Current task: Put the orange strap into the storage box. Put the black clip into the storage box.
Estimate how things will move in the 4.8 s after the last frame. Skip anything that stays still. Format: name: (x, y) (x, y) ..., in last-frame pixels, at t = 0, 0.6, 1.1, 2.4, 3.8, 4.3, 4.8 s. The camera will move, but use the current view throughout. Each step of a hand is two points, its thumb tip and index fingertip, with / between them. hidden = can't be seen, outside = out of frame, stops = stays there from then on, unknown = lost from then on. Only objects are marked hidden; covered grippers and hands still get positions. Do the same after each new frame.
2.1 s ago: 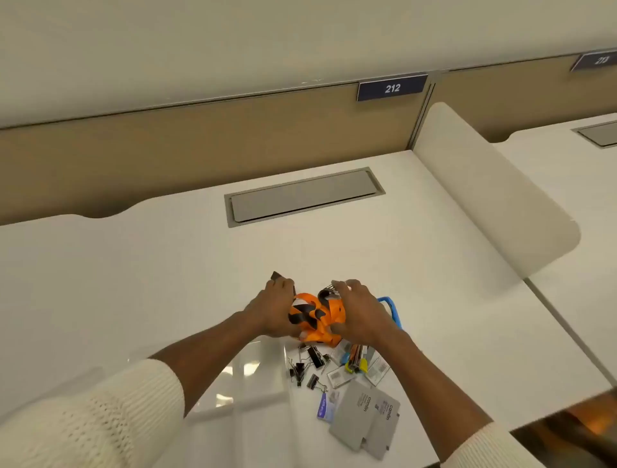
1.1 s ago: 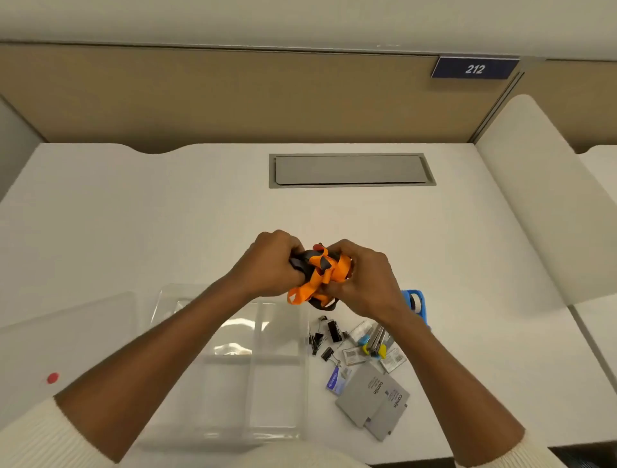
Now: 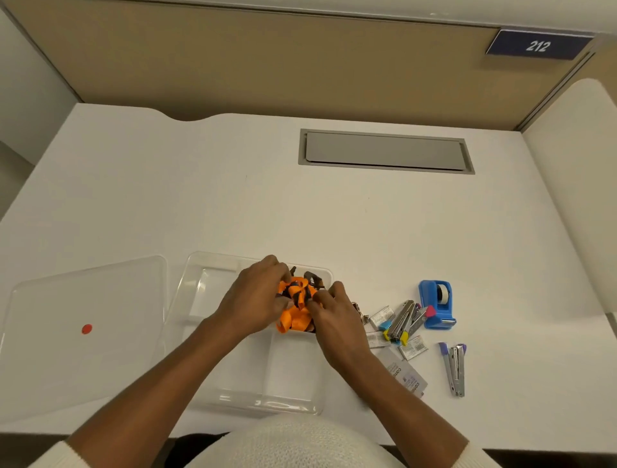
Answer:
orange and black strap bundle: (299, 301) (304, 307) (304, 304) (306, 303) (312, 300) (318, 309) (318, 309)
left hand: (293, 301)/(291, 284) (289, 310)/(294, 300) (286, 295)/(300, 290) (294, 313)/(297, 311) (299, 309)/(301, 304) (337, 312)/(324, 308) (345, 328)/(346, 292)
right hand: (324, 329)/(317, 318) (323, 323)/(312, 318) (302, 335)/(300, 323) (318, 307)/(314, 301) (319, 309)/(315, 312) (382, 308)/(386, 294) (346, 336)/(359, 299)

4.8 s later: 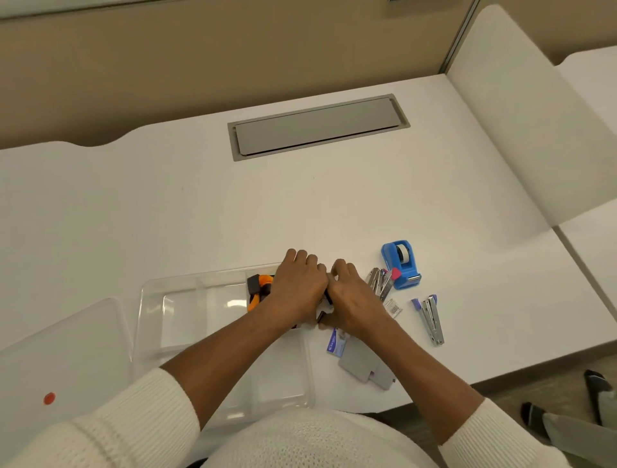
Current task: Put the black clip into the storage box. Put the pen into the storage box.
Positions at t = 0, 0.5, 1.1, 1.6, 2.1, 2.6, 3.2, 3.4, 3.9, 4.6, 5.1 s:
bunch of black binder clips: (325, 302) (328, 269) (330, 262) (338, 264) (331, 272) (296, 257) (225, 308) (223, 312) (227, 314) stops
bunch of staplers with pink, yellow and blue tips: (383, 282) (383, 282) (383, 282) (383, 282) (383, 282) (383, 282) (383, 282) (383, 282) (383, 282) (400, 275) (391, 268)
left hand: (319, 315)/(312, 278) (310, 278)/(314, 262) (314, 261)/(315, 257) (328, 274)/(320, 241) (325, 258)/(330, 252) (288, 250)/(287, 239) (221, 325)/(219, 308) (208, 330)/(215, 301) (314, 289)/(300, 285) (394, 282)/(374, 263) (373, 282)/(372, 263)
right hand: (322, 321)/(326, 282) (327, 275)/(332, 261) (332, 269)/(333, 263) (340, 273)/(342, 269) (326, 285)/(331, 278) (311, 272)/(316, 272) (221, 313)/(226, 299) (221, 313)/(222, 291) (345, 295)/(344, 292) (422, 316)/(445, 304) (416, 312)/(432, 305)

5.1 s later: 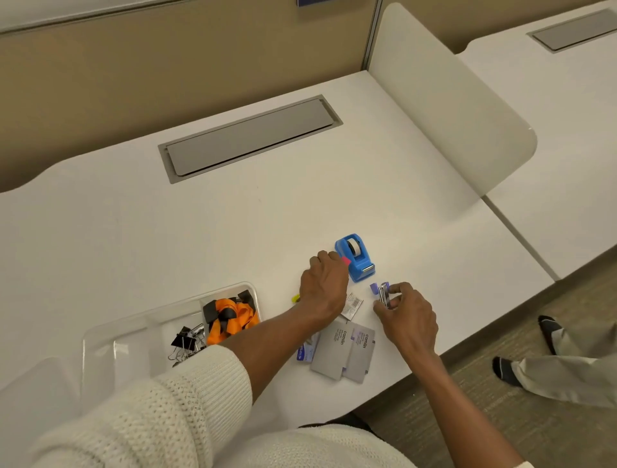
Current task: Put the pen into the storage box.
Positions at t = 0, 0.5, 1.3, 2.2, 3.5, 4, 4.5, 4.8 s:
bunch of staplers with pink, yellow and blue tips: (341, 264) (337, 254) (212, 384) (260, 378) (254, 364) (261, 379) (259, 379) (255, 382)
pair of staplers with purple tips: (384, 294) (380, 298) (255, 398) hidden hidden hidden hidden hidden
left hand: (332, 280)/(328, 261) (328, 274)/(324, 251) (218, 374)/(210, 365) (258, 376)/(246, 353) (257, 370)/(256, 353) (249, 413)/(246, 384) (265, 403)/(258, 395) (279, 369)/(267, 378)
right hand: (376, 300)/(390, 290) (371, 302)/(389, 294) (238, 397)/(256, 357) (262, 362)/(269, 359) (266, 359)/(273, 357) (266, 357)/(275, 356) (267, 358)/(276, 356) (312, 332)/(325, 336)

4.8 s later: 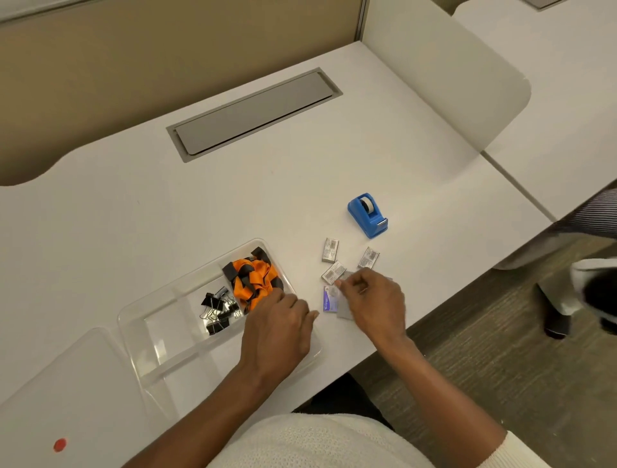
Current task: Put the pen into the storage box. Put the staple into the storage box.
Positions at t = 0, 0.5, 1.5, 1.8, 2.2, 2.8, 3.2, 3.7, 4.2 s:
grey card holders: (347, 307) (376, 286) (258, 305) (213, 354) (217, 375) (221, 359) stops
blue staple box: (331, 299) (331, 299) (331, 299) (331, 299) (331, 299) (331, 299) (334, 296) (375, 255) (368, 261)
pair of white staple boxes: (332, 262) (332, 262) (332, 262) (332, 262) (332, 262) (332, 262) (333, 255) (331, 246) hidden
left hand: (313, 310)/(302, 321) (360, 301)/(349, 276) (251, 283)/(254, 279) (196, 330)/(200, 328) (159, 387)/(175, 369) (226, 314)/(217, 313) (329, 257)/(316, 252) (336, 276)/(321, 254) (339, 251)/(320, 231)
right hand: (338, 279)/(349, 283) (354, 291)/(393, 282) (273, 300)/(277, 264) (224, 349)/(223, 312) (228, 370)/(224, 329) (310, 283)/(326, 280) (317, 296)/(340, 280) (361, 256)/(383, 245) (358, 266)/(373, 248)

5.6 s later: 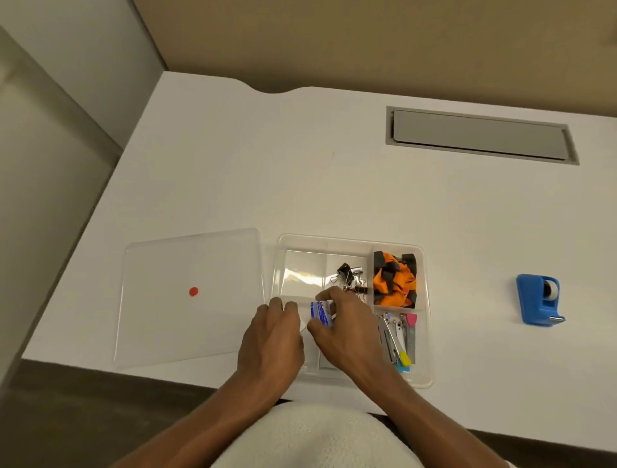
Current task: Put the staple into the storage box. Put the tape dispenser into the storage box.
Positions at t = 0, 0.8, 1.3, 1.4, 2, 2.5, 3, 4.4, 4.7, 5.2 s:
blue staple box: (320, 312) (301, 315) (300, 313) (304, 311) (301, 346) (304, 350) stops
pair of white staple boxes: (303, 326) (286, 337) stops
blue tape dispenser: (539, 299) (539, 299) (539, 299) (539, 299) (539, 299) (539, 299) (539, 299) (536, 302) (510, 276) (363, 260)
left hand: (305, 326)/(298, 309) (282, 317)/(262, 306) (267, 311)/(263, 312) (267, 311)/(262, 312) (268, 311)/(262, 311) (268, 314)/(262, 311) (272, 314)/(261, 314) (513, 294)/(522, 280) (500, 275)/(497, 248) (367, 252)/(348, 228)
right hand: (310, 318)/(317, 295) (309, 354)/(311, 342) (316, 349)/(316, 332) (316, 347)/(318, 332) (308, 354)/(308, 336) (298, 331)/(297, 309) (301, 327)/(299, 311) (525, 320)/(548, 312) (489, 294)/(520, 281) (371, 266)/(375, 239)

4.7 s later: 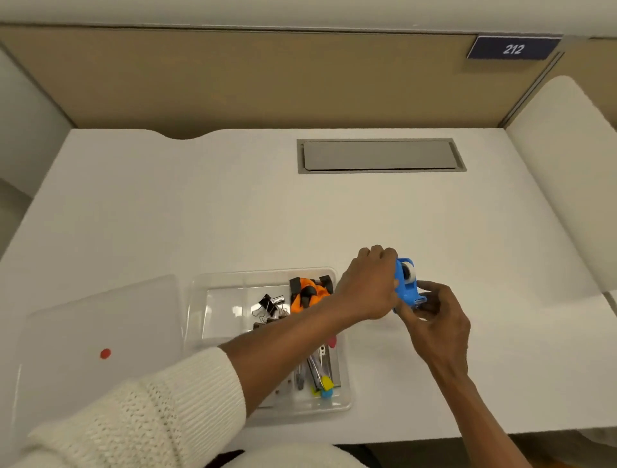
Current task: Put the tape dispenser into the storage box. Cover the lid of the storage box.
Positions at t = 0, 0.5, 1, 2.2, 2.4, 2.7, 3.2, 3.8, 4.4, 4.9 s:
blue tape dispenser: (408, 282) (263, 292) (214, 309) (207, 314) (211, 310) stops
clear lid with red dot: (105, 354) (105, 354) (105, 354) (105, 354) (105, 354) (105, 354) (104, 354) (93, 322) (263, 334) (267, 336)
left hand: (395, 283)/(391, 258) (262, 284)/(243, 263) (201, 313)/(191, 281) (177, 335)/(159, 350) (127, 330)/(113, 349) (68, 349)/(13, 365) (70, 344)/(19, 361) (47, 312)/outside (225, 355)/(193, 325) (232, 364)/(189, 320)
right hand: (391, 302)/(415, 285) (261, 298)/(267, 270) (209, 316)/(209, 277) (199, 310)/(199, 289) (140, 333)/(150, 307) (111, 362)/(141, 308) (108, 364)/(148, 310) (93, 329)/(137, 283) (301, 322)/(325, 304) (299, 342)/(328, 303)

